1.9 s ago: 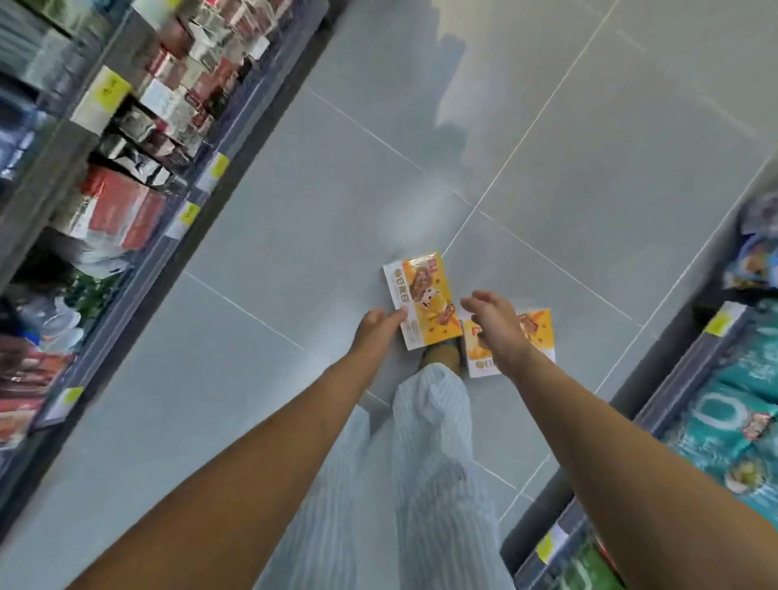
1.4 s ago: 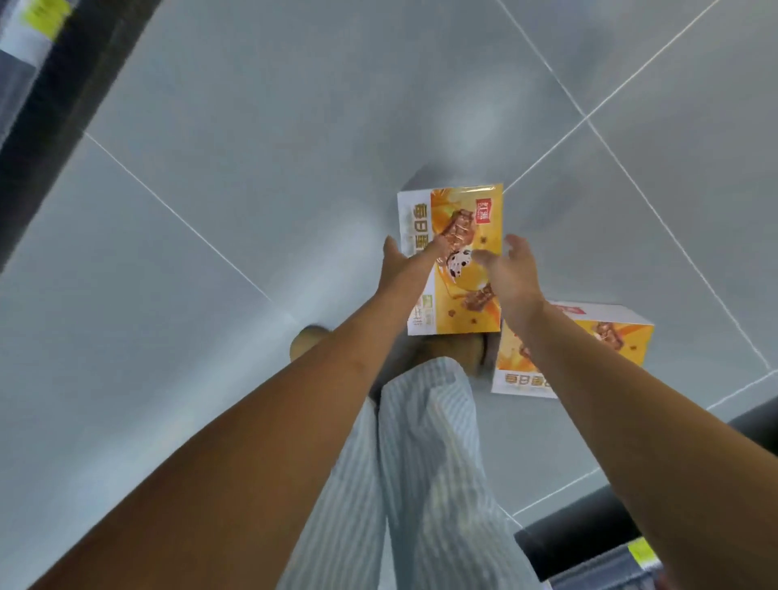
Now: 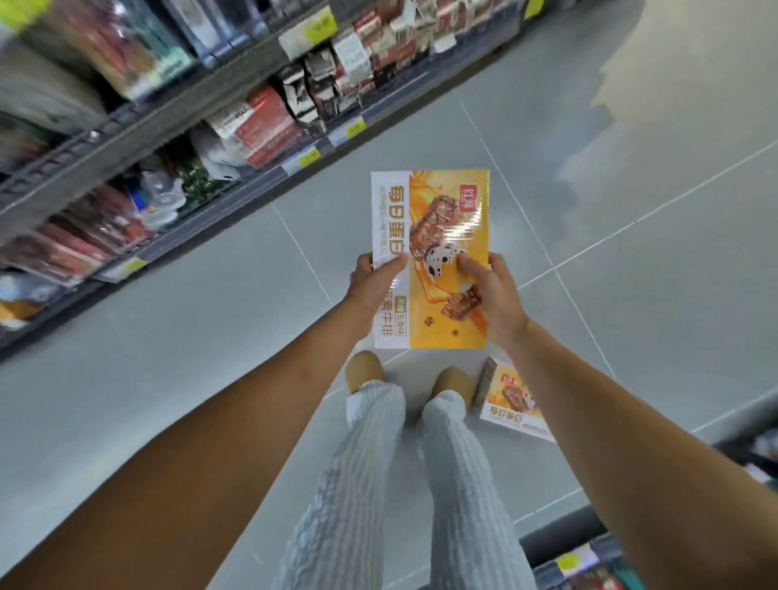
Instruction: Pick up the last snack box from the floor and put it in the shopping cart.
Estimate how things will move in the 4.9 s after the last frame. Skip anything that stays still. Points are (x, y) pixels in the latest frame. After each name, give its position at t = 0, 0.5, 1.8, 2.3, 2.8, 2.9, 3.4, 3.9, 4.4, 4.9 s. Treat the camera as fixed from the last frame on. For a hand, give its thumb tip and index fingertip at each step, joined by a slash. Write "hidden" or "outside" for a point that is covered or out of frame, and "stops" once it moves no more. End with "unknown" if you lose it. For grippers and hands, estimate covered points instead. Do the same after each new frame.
yellow and white snack box: (432, 259) (289, 280) outside outside outside outside outside outside outside outside
left hand: (404, 254)/(390, 255) (223, 289)/(225, 294) outside outside outside outside outside outside outside outside
right hand: (458, 260)/(467, 258) (332, 255)/(363, 239) outside unknown

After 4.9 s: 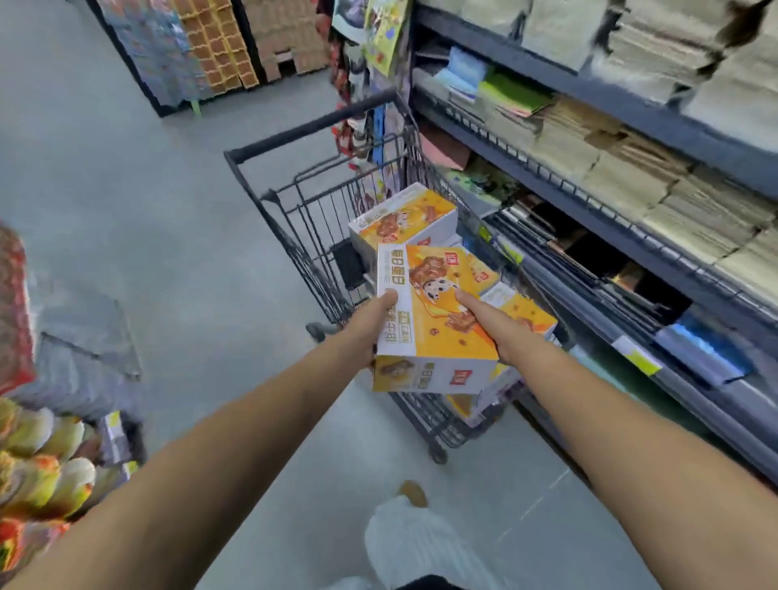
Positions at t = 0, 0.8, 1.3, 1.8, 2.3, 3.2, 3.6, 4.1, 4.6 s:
yellow and white snack box: (433, 307) (455, 258) (443, 259) (445, 260) (445, 260) hidden hidden hidden hidden
left hand: (395, 297)/(407, 310) (443, 236)/(441, 244) (443, 232)/(437, 248) (502, 246)/(484, 249) (755, 452)/(717, 442) unknown
right hand: (455, 291)/(452, 310) (474, 248)/(474, 295) (459, 265)/(470, 292) (501, 289)/(501, 305) (771, 532)/(742, 523) unknown

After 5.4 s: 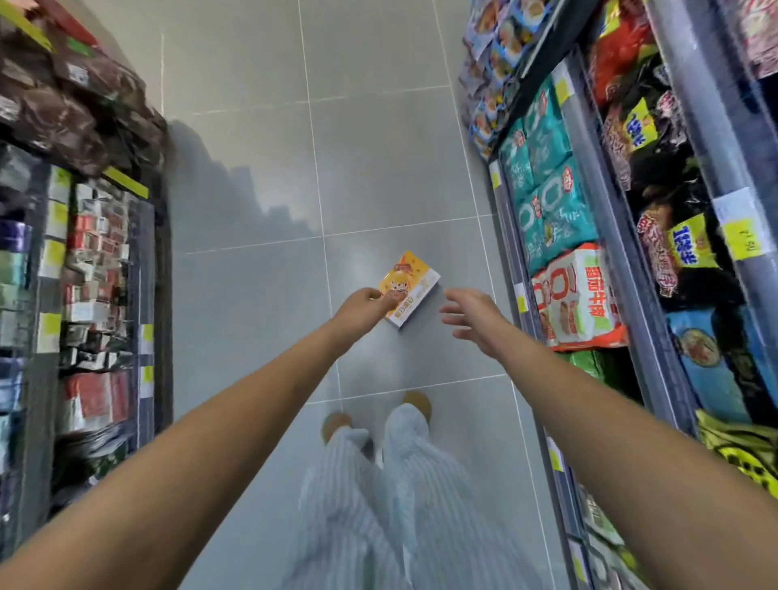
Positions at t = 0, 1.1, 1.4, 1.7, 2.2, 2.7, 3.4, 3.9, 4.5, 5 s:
yellow and white snack box: (407, 288) (409, 286) (407, 290) (393, 296) (350, 299) (232, 386) outside outside hidden hidden
left hand: (402, 292)/(395, 294) (395, 285)/(386, 282) (392, 294)/(386, 294) (380, 298)/(370, 300) (333, 301)/(329, 307) (204, 418)/(202, 415) outside outside unknown
right hand: (443, 292)/(443, 298) (405, 296)/(411, 302) (403, 302)/(413, 301) (397, 305)/(407, 304) (363, 305)/(373, 298) (247, 384)/(263, 377) outside outside unknown

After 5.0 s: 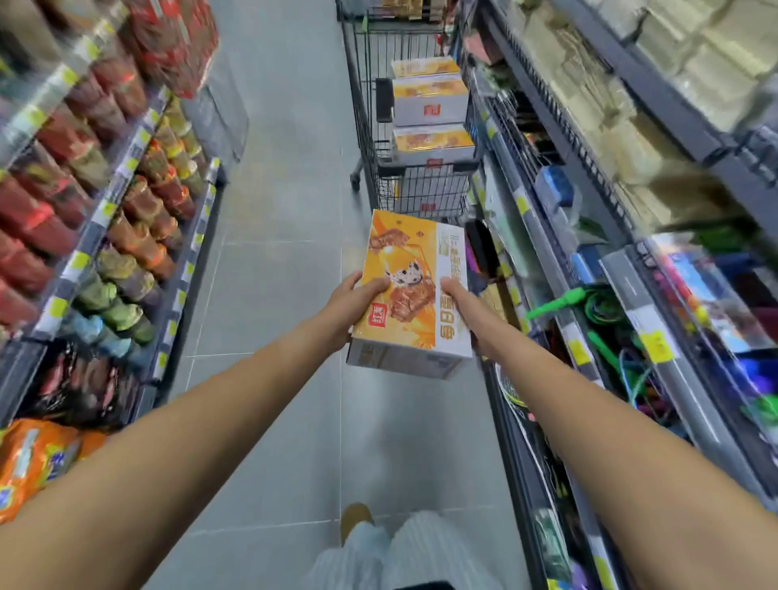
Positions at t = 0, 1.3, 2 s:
yellow and white snack box: (413, 287) (451, 104) (436, 112)
left hand: (391, 280)/(383, 279) (449, 87)/(447, 97) (445, 90)/(443, 97)
right hand: (438, 283)/(429, 302) (465, 108)/(455, 117) (445, 120)/(444, 130)

